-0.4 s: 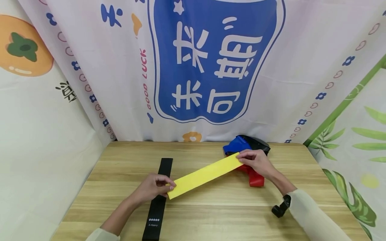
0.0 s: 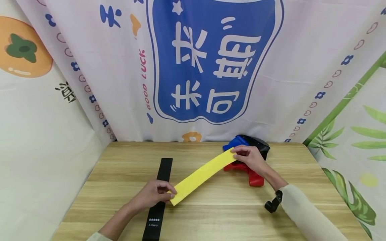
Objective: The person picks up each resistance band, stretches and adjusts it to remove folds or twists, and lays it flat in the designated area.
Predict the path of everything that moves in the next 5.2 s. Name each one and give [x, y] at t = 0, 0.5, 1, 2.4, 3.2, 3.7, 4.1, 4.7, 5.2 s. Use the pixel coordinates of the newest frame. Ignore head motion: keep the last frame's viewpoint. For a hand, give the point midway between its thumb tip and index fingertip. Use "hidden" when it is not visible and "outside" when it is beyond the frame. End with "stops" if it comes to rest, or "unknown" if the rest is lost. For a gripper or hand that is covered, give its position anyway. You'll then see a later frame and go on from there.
yellow resistance band: [201, 175] [200, 178] [198, 182] [181, 190] [179, 192] [179, 193] [179, 195] [180, 195] [182, 194]
left hand: [170, 195] [173, 202] [173, 213] [168, 228] [167, 232] [167, 231] [168, 231] [168, 229] [174, 218]
right hand: [226, 154] [218, 149] [208, 150] [183, 156] [176, 159] [176, 160] [176, 161] [176, 161] [179, 161]

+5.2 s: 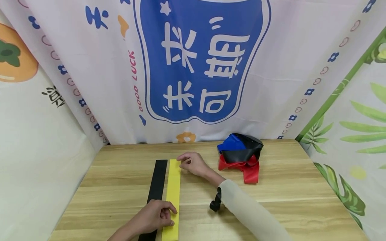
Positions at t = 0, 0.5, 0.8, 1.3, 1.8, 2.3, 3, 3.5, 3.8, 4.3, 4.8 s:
left hand: [170, 220] [177, 201] [181, 189] [189, 178] [201, 170] [212, 165] [219, 165] [218, 167] [216, 168] [217, 170] [214, 167]
right hand: [174, 163] [184, 165] [196, 166] [212, 170] [229, 173] [239, 170] [240, 163] [236, 159] [231, 161] [228, 162] [233, 168]

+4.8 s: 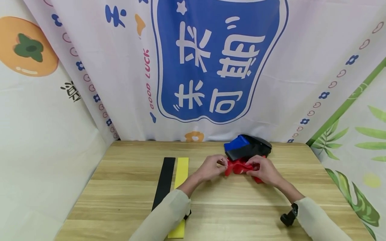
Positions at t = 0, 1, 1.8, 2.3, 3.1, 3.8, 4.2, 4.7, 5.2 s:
red resistance band: [238, 167] [239, 159] [241, 156] [241, 153] [245, 145] [245, 145] [248, 146] [252, 149] [250, 152]
left hand: [222, 167] [225, 159] [231, 156] [230, 151] [235, 153] [237, 153] [236, 158] [234, 161] [232, 164]
right hand: [241, 169] [242, 155] [241, 152] [242, 149] [250, 136] [255, 124] [259, 123] [263, 122] [264, 122]

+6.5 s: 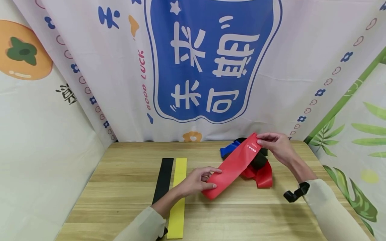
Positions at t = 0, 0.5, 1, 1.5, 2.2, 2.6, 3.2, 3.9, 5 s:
red resistance band: [232, 167] [229, 173] [226, 173] [218, 176] [211, 181] [206, 186] [198, 191] [194, 194] [193, 197]
left hand: [215, 179] [210, 191] [205, 196] [201, 204] [194, 212] [193, 219] [189, 225] [187, 229] [191, 216]
right hand: [251, 139] [246, 142] [241, 140] [230, 141] [217, 144] [210, 147] [198, 153] [190, 158] [191, 159]

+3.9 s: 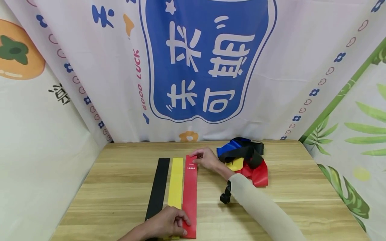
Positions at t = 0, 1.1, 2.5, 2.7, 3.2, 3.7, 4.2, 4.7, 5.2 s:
red resistance band: [190, 194] [189, 173] stops
black resistance band: [241, 153] [241, 153] [241, 153] [241, 153] [241, 153] [234, 151] [235, 152] [234, 155] [233, 151]
left hand: [183, 230] [187, 217] [205, 169] [207, 164] [211, 157] [217, 156] [218, 157] [219, 158] [222, 156]
right hand: [186, 158] [188, 159] [224, 149] [231, 147] [245, 144] [248, 147] [246, 150] [245, 151] [247, 142]

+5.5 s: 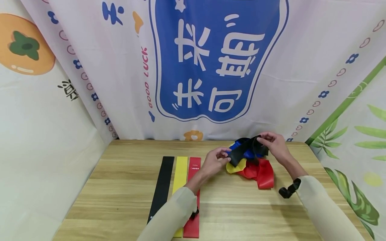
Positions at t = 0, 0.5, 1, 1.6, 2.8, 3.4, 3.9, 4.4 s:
black resistance band: [245, 148] [245, 145] [246, 143] [246, 141] [249, 146] [247, 150] [245, 156] [241, 160]
left hand: [226, 154] [226, 151] [226, 156] [223, 152] [222, 158] [222, 167] [218, 176] [214, 179]
right hand: [252, 138] [253, 131] [253, 128] [258, 124] [265, 123] [264, 124] [259, 128] [254, 132]

